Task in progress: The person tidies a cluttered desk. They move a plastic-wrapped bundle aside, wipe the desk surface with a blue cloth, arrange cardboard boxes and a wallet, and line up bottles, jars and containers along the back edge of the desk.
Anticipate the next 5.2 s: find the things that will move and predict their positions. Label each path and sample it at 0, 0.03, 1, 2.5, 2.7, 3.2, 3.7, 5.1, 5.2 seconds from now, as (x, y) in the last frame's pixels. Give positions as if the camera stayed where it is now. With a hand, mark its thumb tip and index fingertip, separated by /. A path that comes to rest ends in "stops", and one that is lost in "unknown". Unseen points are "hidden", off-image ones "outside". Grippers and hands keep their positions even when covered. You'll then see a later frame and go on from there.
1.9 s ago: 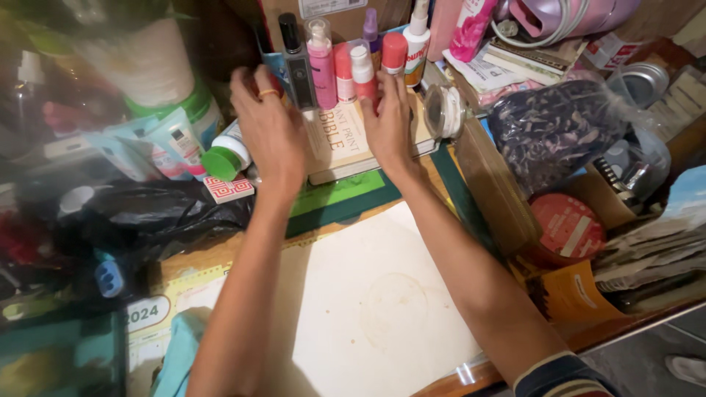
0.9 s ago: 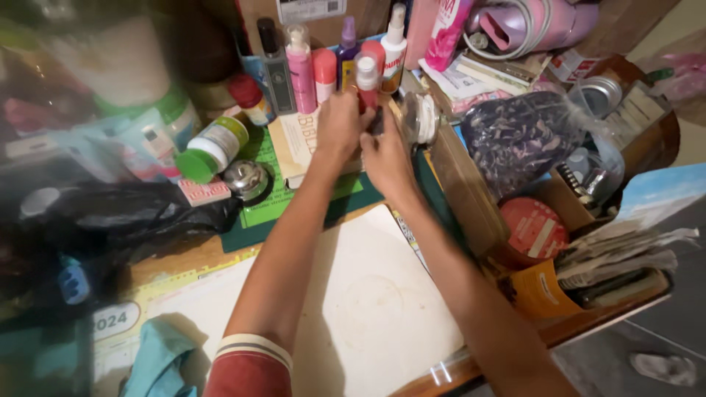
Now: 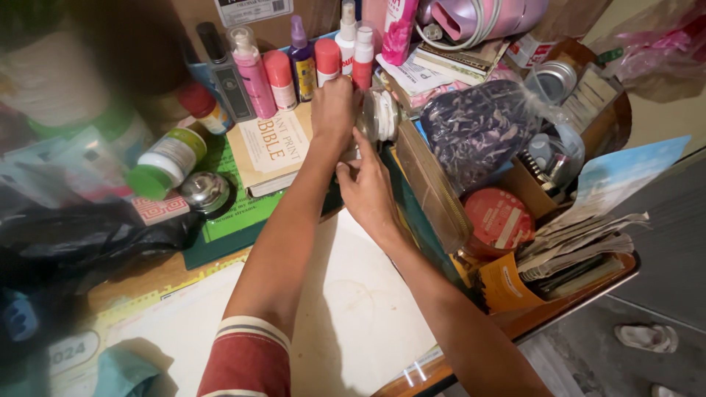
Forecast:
pink and white Hana bottle: (398, 29) (398, 29) hidden (335, 54) (338, 69) (338, 64) (341, 55) (340, 69) (340, 69)
left hand: (358, 91)/(349, 95) (358, 91)/(349, 95) (304, 138)/(303, 133) (333, 104)/(316, 70) (341, 116)/(317, 77) (328, 110)/(314, 75) (335, 98)/(319, 75) (182, 156)/(160, 128) (168, 187)/(143, 158)

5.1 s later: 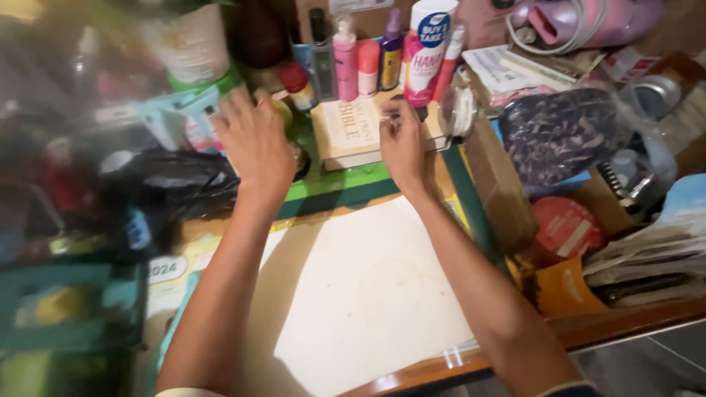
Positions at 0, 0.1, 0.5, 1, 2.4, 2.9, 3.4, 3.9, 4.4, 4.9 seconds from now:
white supplement bottle with green cap: (280, 114) (266, 125) (261, 123) (374, 87) (393, 85) stops
silver call bell: (298, 161) (298, 161) (298, 161) (298, 161) (295, 160) (296, 160) (342, 122) (360, 119) (354, 118) (354, 118)
red and white patterned card box: (273, 161) (273, 161) (273, 161) (273, 161) (273, 161) (273, 161) (273, 161) (273, 161) (284, 152) (293, 144)
left hand: (272, 122)/(261, 95) (255, 148)/(241, 118) (273, 149)/(245, 112) (379, 94)/(365, 59) (283, 152)/(282, 149) (282, 144)/(281, 143) (325, 96)/(328, 95) (344, 98)/(342, 90) (293, 159)/(292, 148) (296, 143)/(281, 112)
right hand: (386, 122)/(386, 109) (375, 127)/(372, 119) (374, 134)/(372, 129) (414, 124)/(412, 120) (382, 140)/(375, 134) (408, 169)/(403, 166) (408, 169)/(404, 165) (403, 172)/(401, 169) (400, 177)/(396, 168) (398, 180)/(395, 172)

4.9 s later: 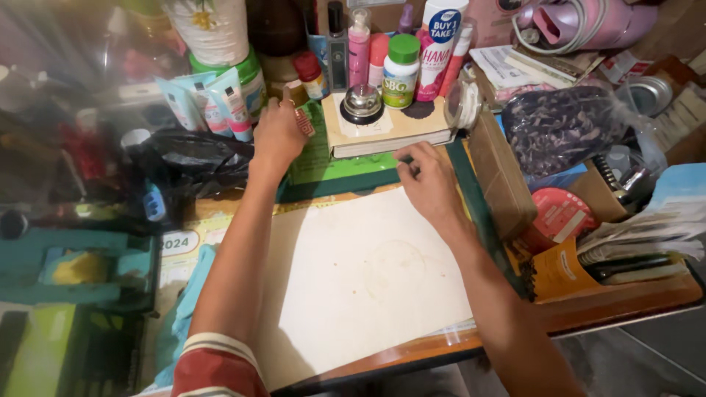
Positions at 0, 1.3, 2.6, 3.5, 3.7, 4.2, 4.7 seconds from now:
red and white patterned card box: (303, 122) (302, 106) (308, 107) (304, 113) hidden hidden hidden
clear glass jar with lid: (463, 105) (463, 105) (464, 104) (350, 137) (327, 142) (320, 147) (311, 138)
left hand: (303, 129)/(289, 99) (301, 121)/(286, 94) (299, 113)/(301, 89) (309, 121)/(300, 94) (316, 116)/(301, 97) (308, 107)/(297, 103) (302, 100)/(294, 100)
right hand: (402, 165)/(399, 156) (398, 165)/(395, 162) (442, 137)/(449, 109) (368, 171)/(367, 137) (339, 192)/(334, 151) (331, 208)/(330, 178) (307, 188)/(319, 167)

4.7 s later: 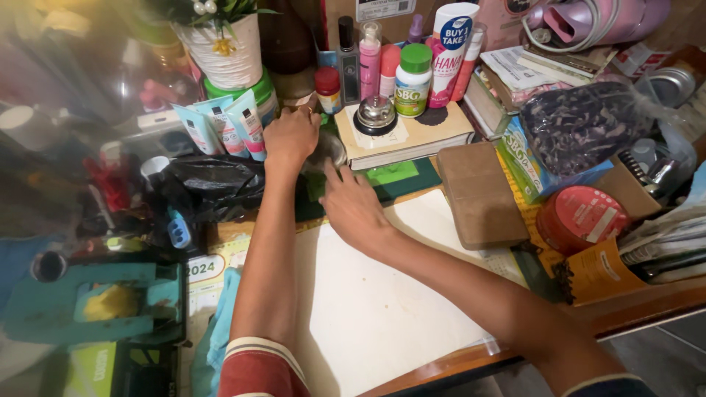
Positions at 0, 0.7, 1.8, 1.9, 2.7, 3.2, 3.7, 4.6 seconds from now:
red and white patterned card box: hidden hidden hidden hidden (420, 137) (408, 144) (325, 124) (335, 119)
clear glass jar with lid: (327, 152) (324, 137) (325, 130) (323, 128) (324, 136) (324, 136) (324, 136) hidden
left hand: (314, 115)/(305, 114) (312, 117)/(307, 94) (322, 122)/(307, 116) (322, 125)/(304, 120) (414, 152)/(403, 128) (393, 155)/(385, 133) (310, 128)/(309, 109) (335, 124)/(309, 101)
right hand: (326, 202)/(335, 181) (325, 183)/(326, 171) (317, 174)/(305, 152) (323, 181)/(312, 161) (431, 150)/(428, 155) (436, 154)/(431, 157) (430, 160)/(428, 157) (427, 163)/(427, 163)

